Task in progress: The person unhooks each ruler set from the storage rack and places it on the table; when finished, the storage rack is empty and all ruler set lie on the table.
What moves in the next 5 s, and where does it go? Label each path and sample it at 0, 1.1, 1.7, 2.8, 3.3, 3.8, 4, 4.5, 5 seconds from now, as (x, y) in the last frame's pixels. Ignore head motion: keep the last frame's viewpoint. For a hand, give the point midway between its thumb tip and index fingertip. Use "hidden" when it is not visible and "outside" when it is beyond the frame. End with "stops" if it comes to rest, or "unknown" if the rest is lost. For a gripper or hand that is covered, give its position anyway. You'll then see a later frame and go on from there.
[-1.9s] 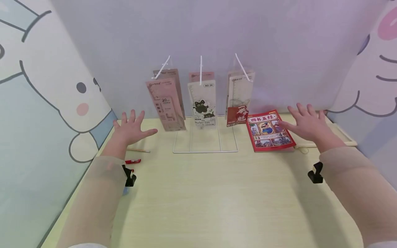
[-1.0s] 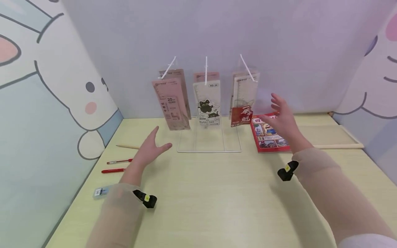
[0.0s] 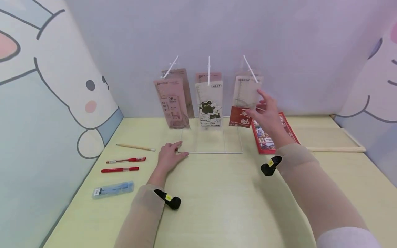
red and white ruler set: (244, 102) (258, 116) (269, 119) (349, 169) (361, 186) stops
right hand: (254, 98) (262, 102) (275, 106) (355, 153) (370, 173) (371, 172) (358, 159) (270, 122) (245, 100)

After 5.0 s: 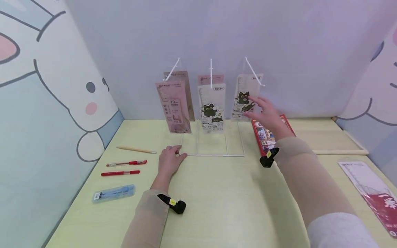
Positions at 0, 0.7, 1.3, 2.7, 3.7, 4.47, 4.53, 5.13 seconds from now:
white cat-print ruler set: (247, 97) (257, 102) (263, 114) (279, 128) (331, 170) (356, 202) (356, 203) (349, 204)
right hand: (248, 103) (261, 102) (265, 105) (283, 121) (334, 156) (353, 187) (353, 188) (348, 192)

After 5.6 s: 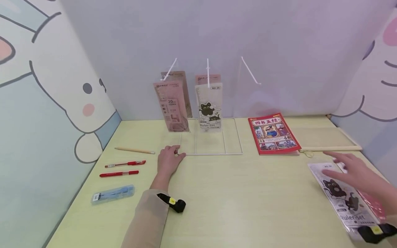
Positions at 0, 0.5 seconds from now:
right hand: (326, 163) (239, 129)

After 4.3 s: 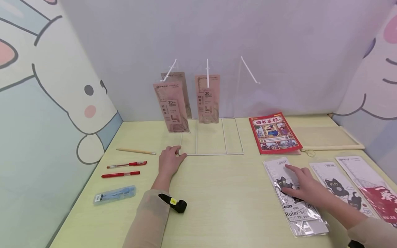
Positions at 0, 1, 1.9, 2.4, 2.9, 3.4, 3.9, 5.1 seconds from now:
white cat-print ruler set: (293, 194) (302, 198) (309, 207) stops
pink ruler set: (208, 99) (208, 99) (208, 99) (209, 99) (214, 102) (223, 103) (226, 110) (239, 125)
right hand: (287, 180) (294, 177) (219, 120) (213, 108) (218, 103) (226, 98) (230, 102) (242, 117)

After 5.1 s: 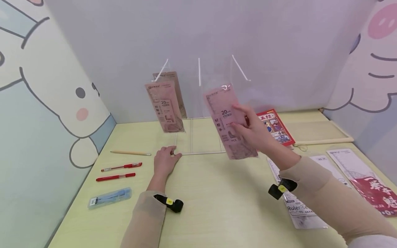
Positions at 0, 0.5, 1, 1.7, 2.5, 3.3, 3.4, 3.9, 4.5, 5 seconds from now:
pink ruler set: (231, 122) (245, 155) (254, 174) (258, 186) (257, 164) stops
pink ruler set: (165, 107) (165, 107) (165, 107) (165, 107) (165, 107) (165, 107) (165, 107) (169, 104) (181, 105) (180, 107)
right hand: (234, 115) (244, 146) (251, 166) (255, 180) (217, 144) (173, 123) (171, 121) (176, 115) (186, 104) (185, 106)

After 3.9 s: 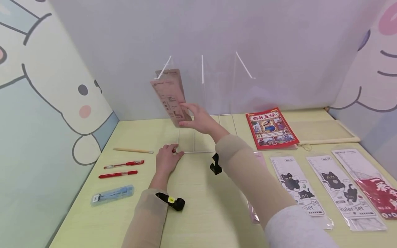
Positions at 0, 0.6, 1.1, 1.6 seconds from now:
pink ruler set: (172, 102) (184, 103) (182, 105) (180, 104)
right hand: (178, 113) (189, 103) stops

